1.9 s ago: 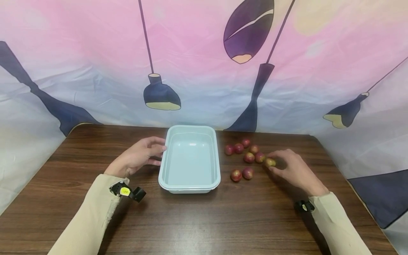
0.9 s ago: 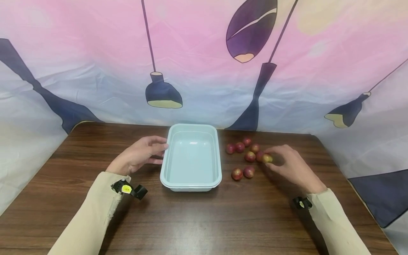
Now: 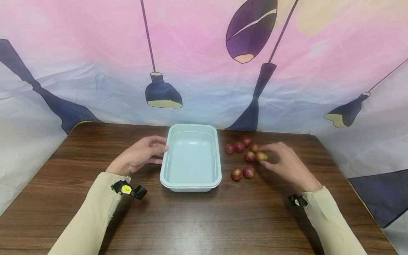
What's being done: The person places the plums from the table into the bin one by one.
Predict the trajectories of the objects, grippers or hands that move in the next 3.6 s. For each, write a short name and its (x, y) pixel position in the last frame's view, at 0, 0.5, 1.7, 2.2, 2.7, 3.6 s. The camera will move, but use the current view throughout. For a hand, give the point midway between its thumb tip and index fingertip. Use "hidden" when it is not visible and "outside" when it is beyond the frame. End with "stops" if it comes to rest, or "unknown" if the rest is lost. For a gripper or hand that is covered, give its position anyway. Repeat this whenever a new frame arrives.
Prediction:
yellow-red plum: (262, 157) (260, 155) (253, 152) (250, 151) (246, 150) (242, 150)
right hand: (255, 157) (254, 156) (248, 153) (243, 152) (239, 152) (235, 152)

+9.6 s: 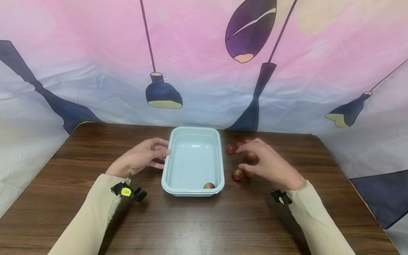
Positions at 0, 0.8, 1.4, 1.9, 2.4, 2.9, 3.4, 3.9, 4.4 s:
dark red plum: (249, 174) (249, 174) (249, 174) (249, 174) (249, 174) (248, 172) (247, 171) (247, 169) (245, 166)
right hand: (232, 161) (239, 165) (240, 169) (242, 171) (243, 174) (245, 175) (244, 175) (243, 172) (239, 170)

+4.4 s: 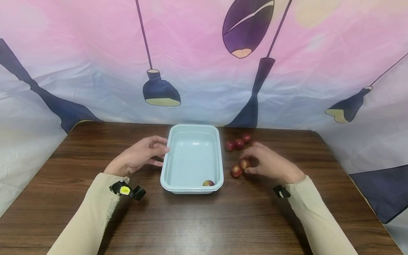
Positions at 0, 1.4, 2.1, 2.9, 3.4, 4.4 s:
dark red plum: (244, 164) (242, 158) (239, 156) (234, 157) (231, 158) (223, 160)
right hand: (239, 167) (236, 161) (232, 160) (227, 160) (224, 162) (217, 162)

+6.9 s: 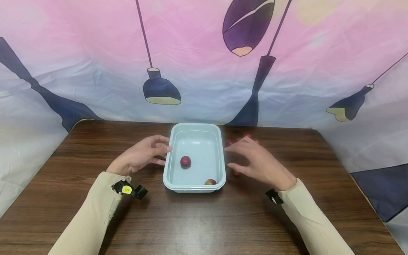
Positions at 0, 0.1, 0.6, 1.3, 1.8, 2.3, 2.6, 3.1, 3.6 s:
right hand: (222, 158) (223, 158) (225, 160) (227, 164) (228, 168) (228, 172) stops

